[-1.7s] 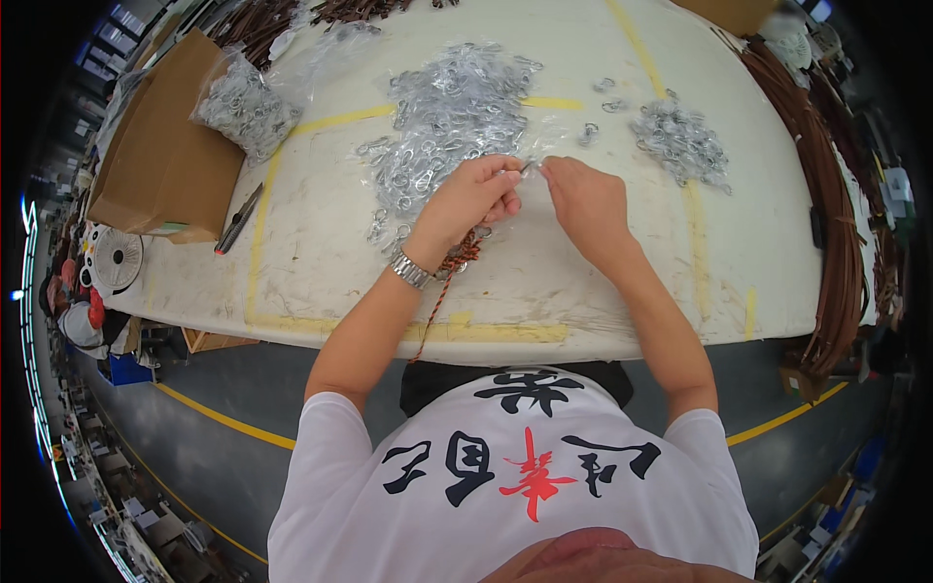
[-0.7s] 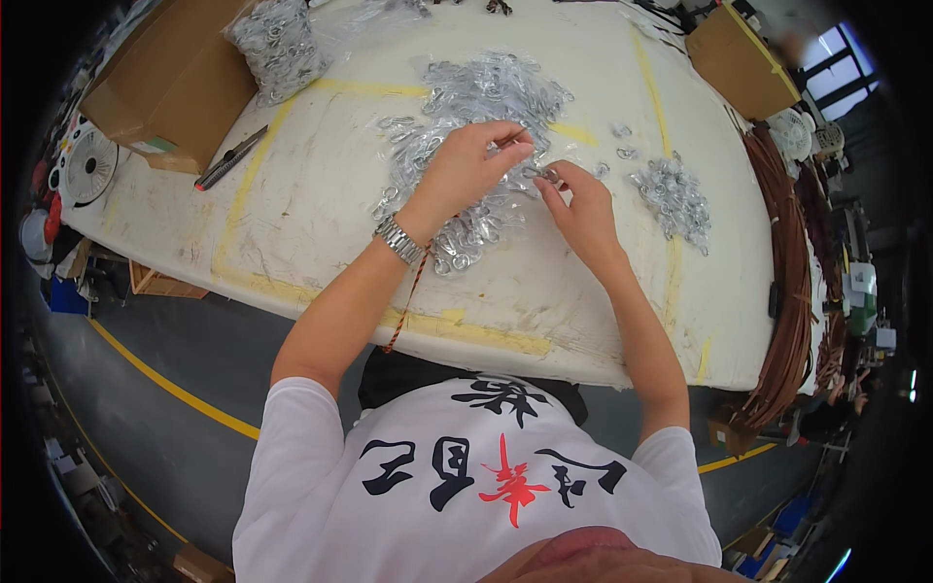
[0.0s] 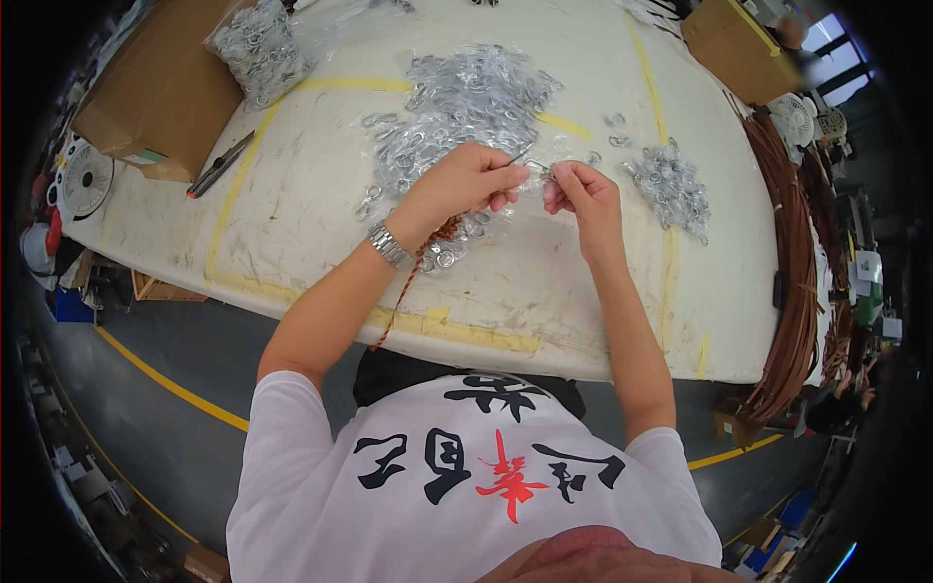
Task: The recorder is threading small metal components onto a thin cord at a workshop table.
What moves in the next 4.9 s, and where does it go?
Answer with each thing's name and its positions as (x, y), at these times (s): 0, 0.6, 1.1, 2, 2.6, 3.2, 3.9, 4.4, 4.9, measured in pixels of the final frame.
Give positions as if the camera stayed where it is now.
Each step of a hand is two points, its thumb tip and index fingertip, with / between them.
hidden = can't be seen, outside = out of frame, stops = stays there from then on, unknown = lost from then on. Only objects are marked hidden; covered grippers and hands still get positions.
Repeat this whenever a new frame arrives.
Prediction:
thin awl with orange braided cord: (453, 220) (459, 219) (468, 224) (460, 228) (471, 231) (467, 229) (476, 243) (462, 222) (472, 226)
metal clasp in clear wrap: (541, 172) (534, 182) (554, 179) (532, 180) (542, 189) (537, 172) (542, 171) (528, 207) (520, 185)
left hand: (523, 179)/(511, 197) (521, 160)/(522, 175) (530, 180)/(531, 188) (524, 178)/(523, 175) (536, 201)/(532, 197) (521, 171)/(527, 166) (529, 175)/(530, 163) (522, 181)/(521, 183) (520, 174)/(517, 175)
right hand: (560, 165)/(546, 177) (552, 168)/(553, 196) (578, 153)/(565, 164) (556, 168)/(532, 166) (577, 162)/(557, 162) (572, 160)/(548, 161) (553, 169)/(537, 157) (530, 186)/(522, 158) (527, 197)/(525, 178)

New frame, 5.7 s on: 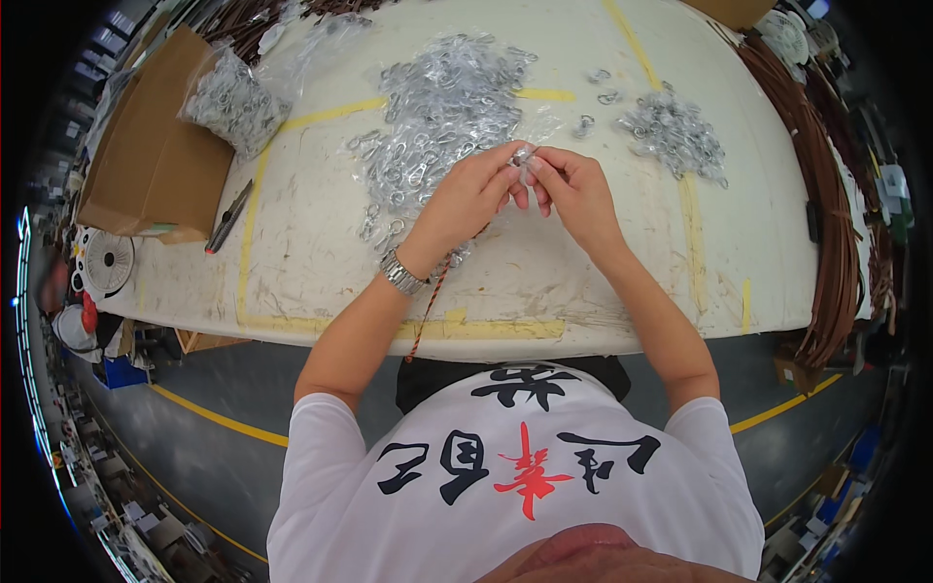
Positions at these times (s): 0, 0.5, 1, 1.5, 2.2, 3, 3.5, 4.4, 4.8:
thin awl with orange braided cord: (475, 230) (416, 204) (408, 169) (463, 211) (486, 225) (479, 210) (475, 213) (489, 230) (486, 231)
metal clasp in clear wrap: (523, 160) (605, 104) hidden hidden hidden hidden hidden hidden hidden
metal clasp in clear wrap: hidden hidden hidden (515, 159) (554, 154) (521, 156) (530, 148) (535, 154) (524, 150)
left hand: (516, 171)/(534, 148) (468, 143)/(467, 122) (453, 122)/(449, 108) (504, 142)/(510, 152) (533, 162)/(542, 174) (519, 150)/(528, 156) (506, 141)/(516, 143) (520, 153)/(520, 140) (517, 153)/(517, 138)
right hand: (535, 162)/(522, 170) (607, 124)/(603, 111) (533, 166)/(524, 147) (537, 153)/(530, 156) (575, 125)/(559, 126) (574, 129)/(552, 137) (570, 129)/(550, 142) (557, 138)/(535, 146) (546, 145)/(523, 150)

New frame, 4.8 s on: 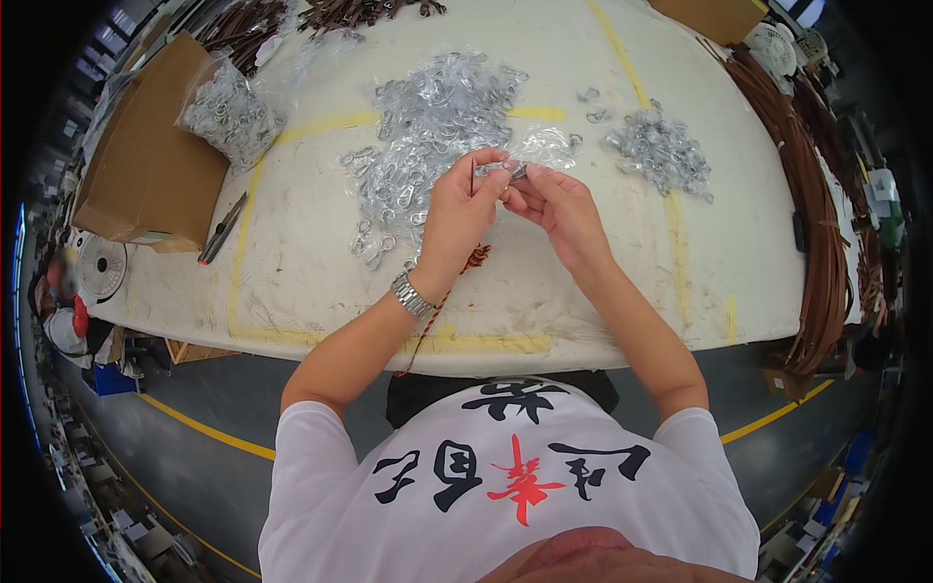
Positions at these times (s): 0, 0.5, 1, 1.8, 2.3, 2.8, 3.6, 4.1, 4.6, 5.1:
thin awl with orange braided cord: (477, 251) (478, 248) (465, 238) (474, 244) (466, 242) (463, 231) (477, 246) (446, 240) (402, 201) (401, 207)
metal clasp in clear wrap: (515, 171) (527, 187) (511, 207) (516, 195) (502, 188) (499, 187) (515, 183) (545, 153) hidden hidden
left hand: (508, 174)/(508, 159) (516, 173)/(526, 165) (517, 182)/(511, 191) (515, 179)/(517, 182) (502, 178)/(505, 180) (486, 164)/(491, 164) (510, 194)/(530, 178) (489, 174)/(500, 154) (428, 164)/(434, 149) (431, 165)/(436, 151)
right hand: (536, 166)/(514, 171) (538, 170)/(514, 178) (522, 190)/(517, 211) (523, 196)/(511, 188) (515, 193)/(509, 183) (517, 194)/(515, 199) (528, 181)/(514, 179) (562, 163)/(552, 160) (583, 168)/(568, 142) (613, 165)/(618, 157)

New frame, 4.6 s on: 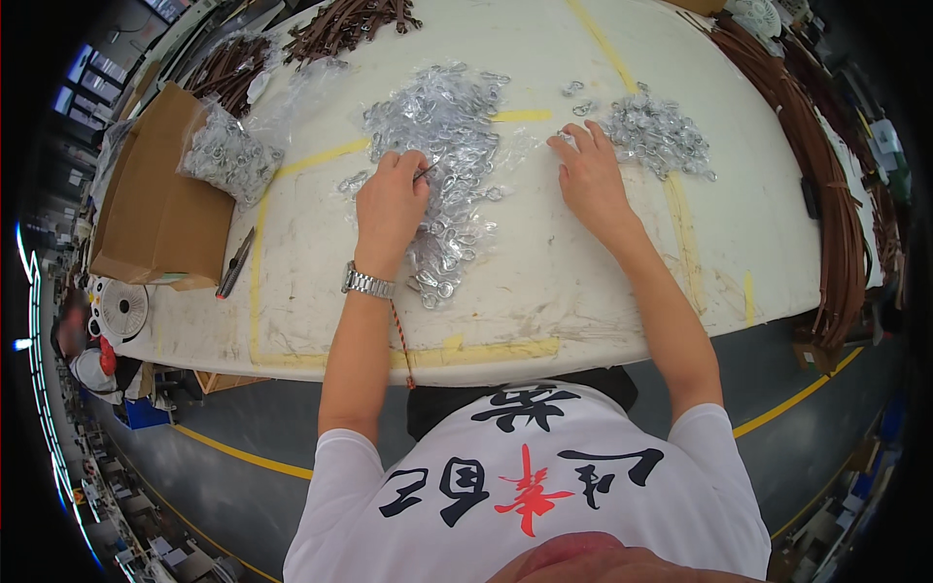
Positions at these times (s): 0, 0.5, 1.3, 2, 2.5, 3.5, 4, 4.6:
thin awl with orange braided cord: (399, 219) (399, 225) (427, 249) (435, 247) (435, 264) (444, 257) (475, 264) (464, 259)
metal clasp in clear wrap: hidden hidden (481, 179) (487, 201) (496, 210) (515, 186) (511, 189) (505, 187)
left hand: (420, 180)/(423, 164) (423, 180)/(426, 165) (473, 166)/(476, 175) (472, 182)/(475, 187) (485, 191)/(485, 196) (502, 188)/(503, 184) (517, 206)/(529, 209) (502, 198)/(504, 182)
right hand: (574, 162)/(555, 138) (605, 155)/(610, 145) (499, 175)/(497, 177) (502, 200)/(495, 209) (498, 208)/(494, 219) (519, 156)/(497, 165) (524, 150)/(489, 165) (519, 162)/(498, 173)

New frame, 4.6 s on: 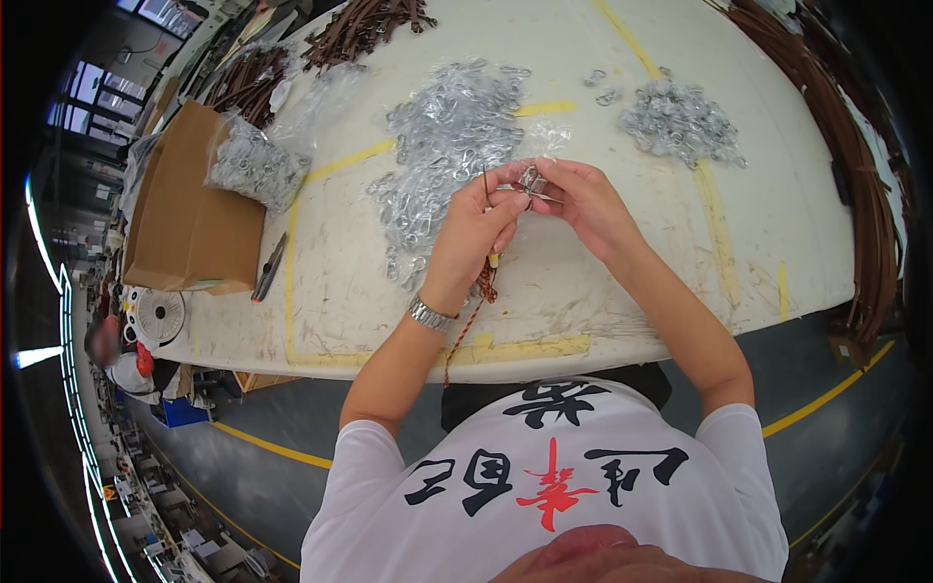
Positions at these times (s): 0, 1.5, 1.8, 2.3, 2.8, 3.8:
thin awl with orange braided cord: (493, 258) (488, 250) (468, 261) (466, 232) (483, 250) (453, 232)
metal clasp in clear wrap: (531, 184) (525, 196) (534, 205) (515, 195) (540, 186) hidden
left hand: (527, 195)/(529, 178) (526, 189)/(519, 189) (524, 193)/(522, 190) (484, 165)/(484, 171) (535, 190)/(550, 176) (477, 159)/(495, 163)
right hand: (543, 157)/(522, 170) (529, 186)/(534, 213) (535, 187)/(528, 211) (528, 191)/(534, 215) (549, 174)/(547, 195) (647, 107)/(645, 99)

